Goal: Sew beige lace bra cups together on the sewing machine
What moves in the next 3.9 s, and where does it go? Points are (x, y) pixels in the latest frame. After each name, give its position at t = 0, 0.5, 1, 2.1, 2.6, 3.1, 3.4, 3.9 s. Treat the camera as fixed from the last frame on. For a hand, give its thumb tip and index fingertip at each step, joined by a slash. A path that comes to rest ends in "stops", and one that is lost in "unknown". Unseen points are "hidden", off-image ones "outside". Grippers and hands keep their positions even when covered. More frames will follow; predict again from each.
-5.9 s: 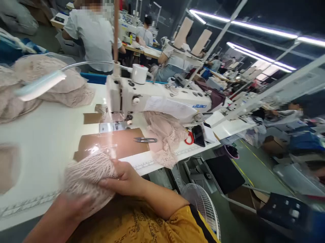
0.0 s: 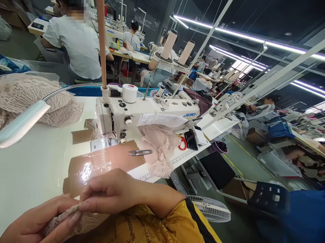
beige lace bra cup: (79, 219) (89, 217) hidden (90, 162) (90, 154) (88, 152) (83, 152) outside
right hand: (80, 214)/(84, 208) (76, 222)/(86, 204) (113, 166)/(114, 166) (116, 153)/(110, 153) (118, 152)/(110, 149) (118, 153)/(109, 148) (118, 152)/(111, 147) (113, 154)/(109, 151)

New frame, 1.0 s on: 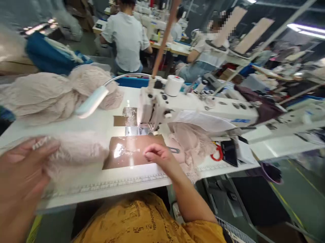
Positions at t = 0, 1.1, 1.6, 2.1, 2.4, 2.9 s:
beige lace bra cup: hidden (122, 144) (123, 138) (121, 135) (118, 135) (45, 152)
beige lace bra cup: hidden (40, 154) (40, 154) (40, 154) (40, 154) (28, 169)
right hand: (143, 154)/(143, 155) (144, 143)/(138, 141) (145, 143)/(138, 138) (145, 143)/(138, 136) (145, 142)/(139, 136) (142, 143)/(137, 139)

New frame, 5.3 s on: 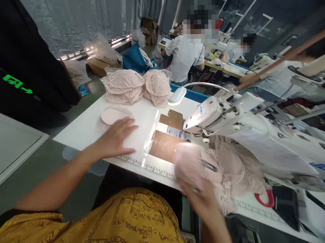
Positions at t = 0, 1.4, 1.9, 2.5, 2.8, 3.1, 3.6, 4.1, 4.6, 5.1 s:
beige lace bra cup: (189, 166) (167, 168) (174, 158) (170, 156) (167, 176) (167, 173) (170, 169) (170, 167) (161, 129) (165, 137)
left hand: (136, 152)/(140, 131) (153, 166)/(152, 167) (150, 145)/(157, 148) (146, 158)/(149, 152) (163, 171)/(167, 153) (169, 170)/(167, 170) (174, 160)/(171, 163) (176, 147)/(174, 153) (168, 132)/(166, 135) (182, 146)/(177, 148)
right hand: (169, 188)/(166, 184) (184, 157)/(180, 157) (190, 155)/(184, 153) (187, 159)/(183, 163) (169, 170)/(172, 171) (173, 162)/(173, 167) (176, 157)/(178, 164) (183, 152)/(182, 151) (193, 150)/(188, 149) (181, 149)/(176, 146)

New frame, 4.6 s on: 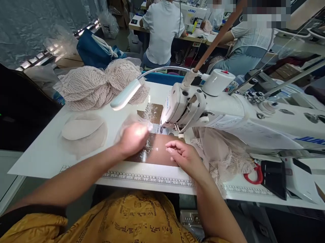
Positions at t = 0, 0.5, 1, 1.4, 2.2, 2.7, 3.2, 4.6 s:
beige lace bra cup: (133, 132) (141, 139) (143, 132) (143, 130) (140, 157) (140, 159) (140, 158) (143, 163)
left hand: (143, 132)/(142, 137) (159, 146)/(156, 148) (157, 137)/(161, 135) (157, 135)/(161, 132) (145, 150)/(153, 149) (147, 146)/(140, 141) (136, 143)/(141, 138) (159, 140)/(152, 132)
right hand: (169, 149)/(166, 148) (161, 146)/(157, 144) (166, 143)/(159, 135) (167, 144)/(159, 136) (164, 146)/(155, 143) (157, 149)/(153, 149) (158, 149)/(152, 147) (160, 148)/(155, 148)

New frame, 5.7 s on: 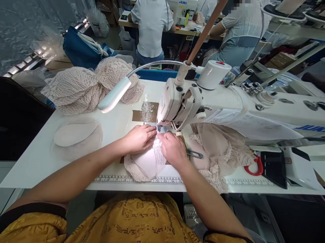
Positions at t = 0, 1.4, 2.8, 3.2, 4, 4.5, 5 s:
beige lace bra cup: (145, 157) (138, 145) (137, 145) (137, 144) (137, 145) (137, 138) (138, 131)
left hand: (153, 141)/(157, 133) (152, 149)/(148, 151) (150, 151)/(158, 150) (150, 152)/(160, 149) (149, 148)/(157, 141) (147, 143)/(158, 136) (148, 136)/(159, 131)
right hand: (164, 141)/(157, 135) (167, 155)/(162, 155) (165, 160)/(157, 156) (167, 155)/(159, 150) (165, 153)/(159, 151) (165, 149)/(158, 147) (165, 144)/(157, 141)

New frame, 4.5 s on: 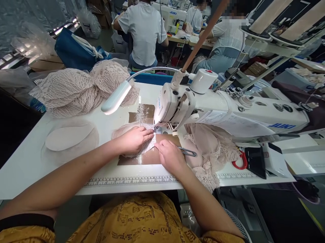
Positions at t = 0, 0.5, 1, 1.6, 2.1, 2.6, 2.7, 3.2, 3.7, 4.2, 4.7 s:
beige lace bra cup: (134, 139) (135, 133) (135, 128) (135, 126) (137, 137) (137, 145) (137, 145) (138, 140) (139, 134) (139, 131) (138, 129)
left hand: (144, 144)/(154, 137) (145, 137)/(155, 132) (147, 137)/(155, 135) (146, 133)/(155, 130) (145, 133)/(143, 133) (150, 139)/(153, 138) (150, 140)/(154, 137) (151, 139)/(155, 136) (150, 139)/(155, 135) (151, 138)/(156, 133) (149, 137)/(153, 132)
right hand: (162, 150)/(155, 148) (161, 144)/(154, 142) (161, 141)/(153, 135) (160, 140)/(153, 134) (163, 139)/(155, 135) (162, 140)/(154, 136) (161, 141)/(154, 136) (160, 140)/(154, 134) (159, 140)/(154, 135) (160, 140)/(154, 137) (160, 139)/(154, 133)

